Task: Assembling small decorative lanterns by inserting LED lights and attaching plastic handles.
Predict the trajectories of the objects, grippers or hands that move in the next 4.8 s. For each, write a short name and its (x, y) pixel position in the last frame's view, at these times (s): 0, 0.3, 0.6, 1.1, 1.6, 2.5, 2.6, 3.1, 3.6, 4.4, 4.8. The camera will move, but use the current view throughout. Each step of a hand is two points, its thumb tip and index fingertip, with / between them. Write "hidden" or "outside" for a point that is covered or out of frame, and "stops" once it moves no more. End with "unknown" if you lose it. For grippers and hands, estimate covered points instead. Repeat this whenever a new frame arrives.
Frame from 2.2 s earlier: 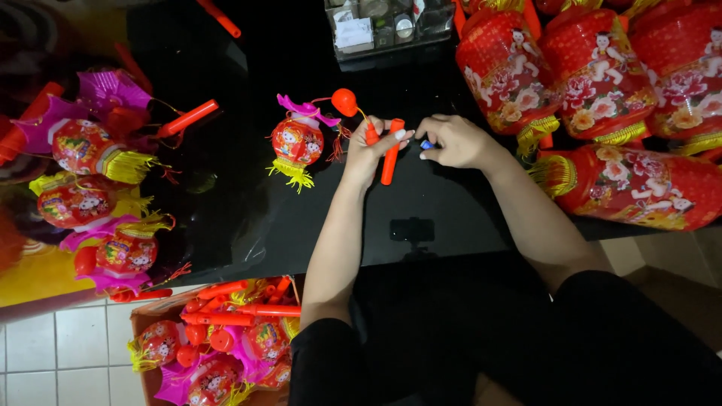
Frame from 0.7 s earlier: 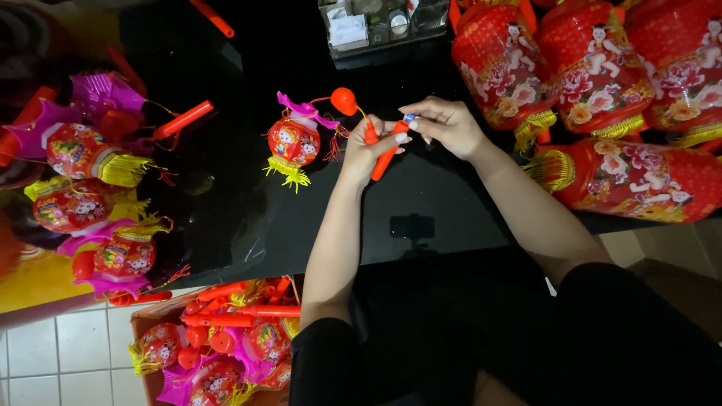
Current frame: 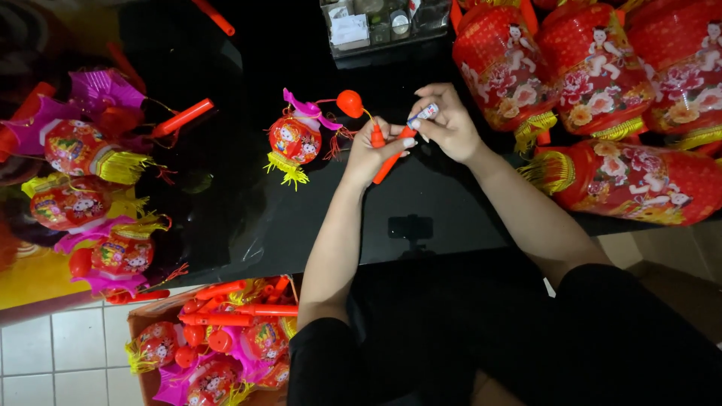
small red lantern with pink roof and yellow tassel: (294, 139) (295, 139) (296, 139) (294, 138) (295, 138) (287, 138) (283, 139) (281, 144) stops
red plastic handle tube: (391, 157) (393, 154) (393, 154) (393, 153) (391, 155) (397, 131) (394, 139) (404, 133) stops
left hand: (411, 143)/(387, 139) (412, 140)/(389, 137) (410, 140)/(388, 138) (408, 138)/(386, 136) (409, 142)/(385, 138) (342, 115)/(362, 127) (343, 114)/(356, 118) (380, 117)/(379, 107) (389, 123)/(381, 105) (389, 125)/(377, 105) (393, 131)/(382, 107)
right hand: (415, 122)/(420, 91) (417, 120)/(420, 96) (415, 121)/(419, 99) (418, 121)/(418, 95) (412, 125)/(415, 105) (399, 137)/(390, 110) (398, 140)/(386, 124) (398, 135)/(398, 119) (396, 139)/(399, 123) (397, 140)/(399, 128) (404, 138)/(397, 135)

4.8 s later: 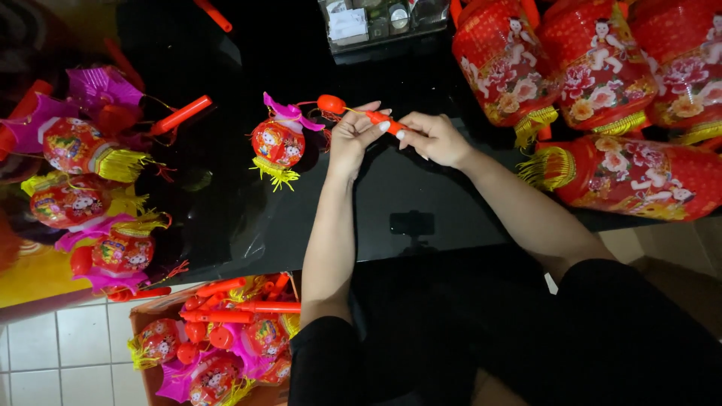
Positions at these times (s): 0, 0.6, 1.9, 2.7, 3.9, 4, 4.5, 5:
red plastic handle tube: (403, 131) (399, 133) (415, 140) (410, 133) (415, 145) (413, 145) (411, 146) (408, 149)

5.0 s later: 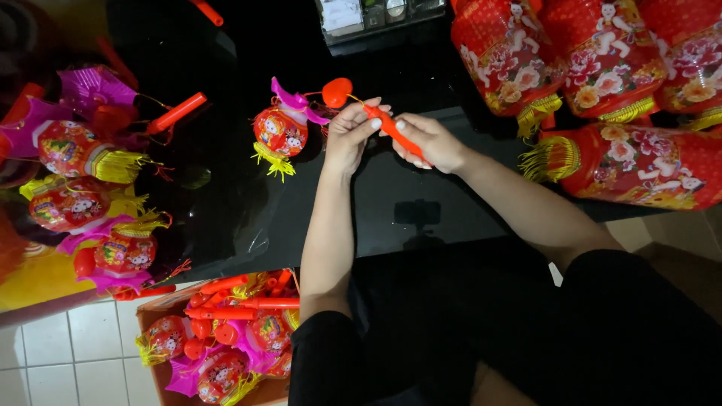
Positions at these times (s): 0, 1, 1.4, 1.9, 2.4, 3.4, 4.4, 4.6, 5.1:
small red lantern with pink roof and yellow tassel: (280, 131) (295, 125) (325, 124) (370, 150) (377, 153) (401, 191) (402, 181) (402, 180) (341, 161)
red plastic handle tube: (406, 141) (415, 133) (417, 142) (424, 157) (415, 159) (431, 176) (444, 181) (444, 180) (440, 144)
left hand: (380, 123)/(376, 101) (306, 110)/(243, 79) (350, 131)/(309, 104) (357, 166)/(361, 136) (368, 173)/(371, 136) (401, 214)/(404, 195) (395, 188)/(395, 166) (394, 187)/(393, 164) (356, 177)/(313, 170)
right hand: (398, 122)/(386, 132) (401, 126)/(397, 130) (401, 121)/(401, 128) (422, 134)/(408, 130) (415, 134)/(400, 130) (444, 214)/(432, 213) (443, 148)/(428, 152) (445, 147)/(426, 153) (432, 161)/(441, 117)

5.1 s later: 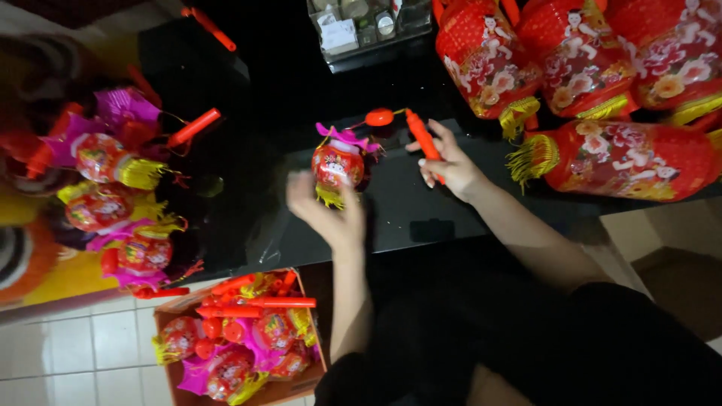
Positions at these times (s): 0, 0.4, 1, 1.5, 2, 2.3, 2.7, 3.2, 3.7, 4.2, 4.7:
small red lantern with pink roof and yellow tassel: (337, 166) (327, 169) (317, 173) (314, 173) (314, 174) (314, 175) (313, 176) (309, 179) stops
red plastic handle tube: (429, 149) (430, 158) (424, 145) (416, 146) (416, 143) (429, 140) (432, 138) (414, 143) (382, 172) (370, 138) (407, 128)
left hand: (348, 176)/(308, 170) (409, 148)/(409, 137) (384, 130)/(387, 124) (383, 133)/(389, 125) (384, 135)/(388, 127) (384, 131)/(389, 127) (400, 141)/(400, 124) (367, 128)/(381, 124) (362, 126)/(380, 128) (367, 122)/(387, 124) (363, 118)/(380, 121)
right hand: (421, 164)/(429, 124) (431, 156)/(423, 146) (427, 156)/(430, 130) (438, 151)/(427, 155) (439, 142)/(439, 164) (435, 148)/(437, 133) (460, 128)/(445, 125) (433, 155)/(431, 147) (384, 183)/(376, 178) (363, 135)/(380, 138) (399, 133)/(405, 117)

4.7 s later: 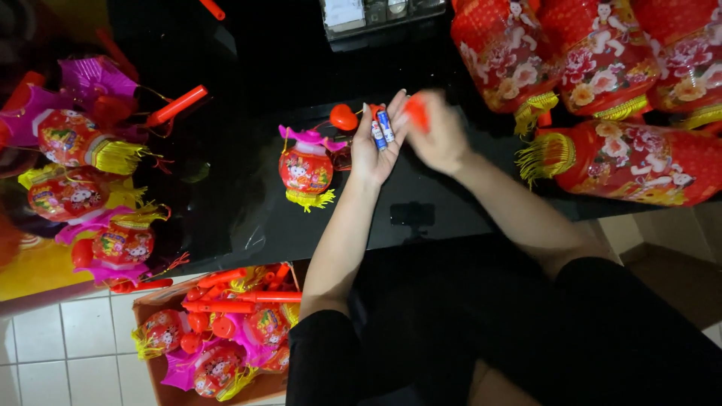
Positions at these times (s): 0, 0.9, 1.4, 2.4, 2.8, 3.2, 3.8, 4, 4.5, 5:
small red lantern with pink roof and yellow tassel: (306, 169) (298, 180) stops
red plastic handle tube: (417, 114) (401, 132) (433, 116) (397, 127) stops
blue and white AA battery: (386, 126) (402, 106) (412, 95) stops
blue and white AA battery: (378, 135) (400, 111) stops
left hand: (369, 101)/(388, 104) (349, 109)/(360, 103) (382, 112)/(381, 105) (357, 110)/(361, 100) (358, 108)/(360, 96) stops
right hand: (408, 119)/(416, 102) (400, 139)/(400, 124) (418, 118)/(414, 99) (396, 136)/(401, 122) (399, 137)/(405, 122) (398, 133)/(409, 122) (396, 137)/(402, 120) (401, 129)/(403, 120) (403, 129)/(401, 119) (394, 138)/(398, 118)

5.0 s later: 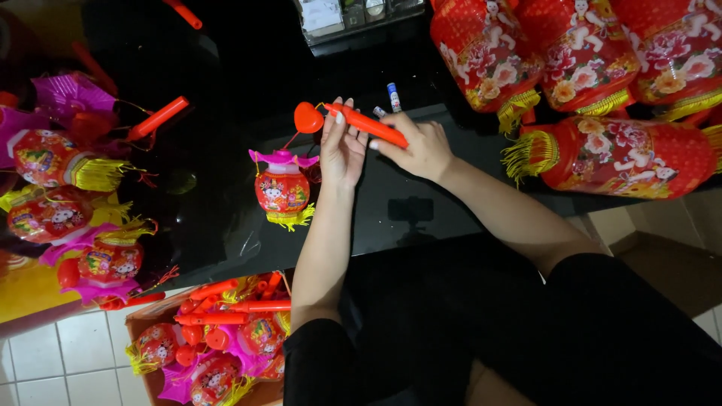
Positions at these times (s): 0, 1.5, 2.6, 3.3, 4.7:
small red lantern with pink roof and yellow tassel: (282, 189) (282, 189) (335, 113) (388, 174) (365, 144)
red plastic handle tube: (378, 130) (382, 128) (440, 170) (432, 96) (411, 130)
left hand: (342, 117)/(339, 100) (354, 121)/(349, 102) (349, 142)/(375, 112) (354, 159)/(398, 128) (384, 178)/(360, 128)
right hand: (379, 142)/(382, 122) (378, 139)/(384, 117) (439, 176)/(434, 151) (439, 94)/(426, 93) (408, 140)/(407, 125)

